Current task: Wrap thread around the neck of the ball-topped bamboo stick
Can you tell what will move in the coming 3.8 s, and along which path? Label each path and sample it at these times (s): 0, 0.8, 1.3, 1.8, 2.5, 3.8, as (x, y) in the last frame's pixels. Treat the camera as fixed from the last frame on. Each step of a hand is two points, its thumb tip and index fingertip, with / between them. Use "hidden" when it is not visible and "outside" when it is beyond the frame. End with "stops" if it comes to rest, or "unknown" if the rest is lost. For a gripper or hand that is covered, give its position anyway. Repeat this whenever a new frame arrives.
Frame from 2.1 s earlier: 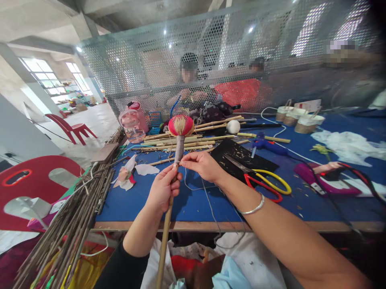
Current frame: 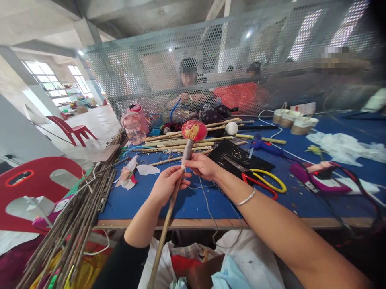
ball-topped bamboo stick: (177, 187) (177, 172) (181, 167) (166, 166) (151, 165) (152, 176)
grey thread: (204, 194) (207, 185) (206, 183) (189, 182) (172, 181) (179, 194)
left hand: (187, 169)/(186, 169) (185, 152)/(186, 160) (189, 150)/(189, 162) unknown
right hand: (183, 162)/(185, 164) (186, 153)/(189, 157) (186, 155)/(186, 155) (180, 150)/(182, 152) (166, 118)/(168, 119) (225, 207)/(213, 192)

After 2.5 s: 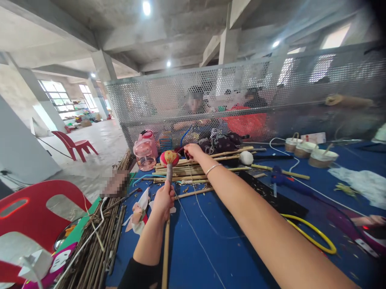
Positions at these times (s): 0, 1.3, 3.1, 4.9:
ball-topped bamboo stick: (168, 205) (169, 219) (186, 230) (178, 228)
grey thread: (193, 229) (202, 247) (241, 255) (226, 238)
left hand: (171, 178)/(173, 188) (175, 181)/(176, 190) (196, 195)/(193, 208) (185, 184)/(187, 197)
right hand: (180, 147)/(181, 147) outside/(259, 264) outside unknown

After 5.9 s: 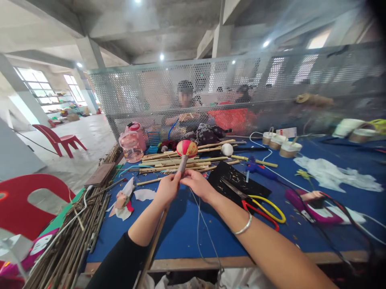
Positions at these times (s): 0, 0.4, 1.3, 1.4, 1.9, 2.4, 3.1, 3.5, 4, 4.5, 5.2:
ball-topped bamboo stick: (169, 201) (175, 198) (181, 195) (183, 196) (182, 197) (179, 200) (181, 201) (184, 201) (181, 200) (184, 199) (182, 204)
grey thread: (200, 213) (201, 210) (203, 213) (203, 215) (204, 213) (203, 217) (206, 219) (206, 217) (206, 217) (207, 217) (209, 219)
left hand: (182, 171)/(181, 184) (182, 176)/(178, 177) (189, 180)/(188, 187) (188, 180)/(190, 189) (192, 183)/(187, 187) (192, 186)/(186, 185) (194, 189)/(186, 183) (193, 184)/(190, 189) (192, 188)/(185, 189) (192, 182)/(192, 191) (191, 183)/(191, 180)
right hand: (181, 183)/(180, 180) (184, 178)/(187, 180) (190, 177)/(185, 177) (189, 178)/(187, 180) (188, 179)/(186, 179) (185, 179)/(187, 181) (185, 179)/(188, 181) (188, 178)/(186, 178) (184, 179)/(188, 182) (190, 180)/(188, 181) (186, 178)/(189, 186)

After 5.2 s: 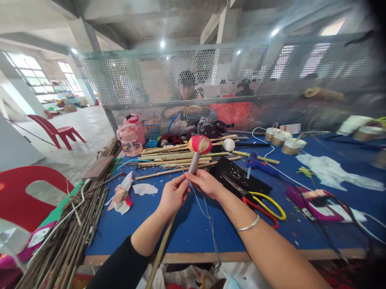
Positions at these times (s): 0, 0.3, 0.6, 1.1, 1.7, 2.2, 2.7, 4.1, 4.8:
left hand: (191, 179)/(191, 175) (189, 177)/(189, 172) (187, 176)/(183, 166) (191, 182)/(186, 178) (191, 181)/(188, 180) (186, 175)/(182, 175) (190, 179)/(187, 179) stops
right hand: (185, 173)/(188, 181) (189, 175)/(189, 178) (190, 175)/(187, 174) (186, 176)/(185, 175) (185, 175)/(188, 176) (187, 173)/(192, 178) (185, 176)/(188, 176) (189, 173)/(188, 172) (190, 172)/(190, 173)

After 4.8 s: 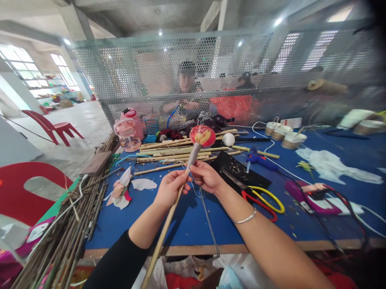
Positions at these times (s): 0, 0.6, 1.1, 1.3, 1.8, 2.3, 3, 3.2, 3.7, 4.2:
ball-topped bamboo stick: (180, 191) (177, 190) (181, 190) (182, 193) (184, 199) (180, 188) (179, 195) (177, 195) (179, 199) (181, 197)
grey thread: (204, 205) (206, 203) (206, 205) (207, 204) (210, 197) (209, 203) (208, 206) (207, 206) (206, 210) (204, 210)
left hand: (189, 173)/(188, 175) (187, 171)/(187, 172) (189, 174)/(190, 177) (189, 173)/(185, 175) (172, 160)/(169, 163) (198, 174)/(189, 171) (193, 175)/(189, 172) (191, 171)/(189, 171) (192, 178)/(188, 174) (192, 171)/(193, 174)
right hand: (190, 167)/(189, 168) (187, 168)/(185, 167) (187, 169)/(188, 170) (190, 166)/(191, 168) (195, 166)/(201, 167) (191, 165)/(194, 169) (187, 168)/(191, 171) (187, 168)/(189, 169) (184, 171)/(188, 173) (187, 170)/(189, 169)

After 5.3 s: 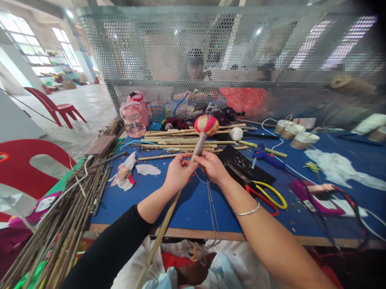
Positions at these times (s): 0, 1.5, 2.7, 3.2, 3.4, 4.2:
ball-topped bamboo stick: (183, 183) (185, 183) (176, 175) (174, 179) (175, 181) (184, 182)
grey thread: (210, 197) (209, 199) (206, 195) (197, 193) (196, 194) (204, 214)
left hand: (197, 162)/(193, 158) (199, 162)/(196, 164) (190, 155)/(187, 156) (190, 155)/(187, 157) (191, 156)/(188, 157) (197, 160)/(194, 167)
right hand: (192, 157)/(193, 158) (194, 157)/(197, 159) (190, 173)/(192, 160) (213, 191)/(211, 194) (220, 172)/(218, 174) (152, 131)/(155, 138)

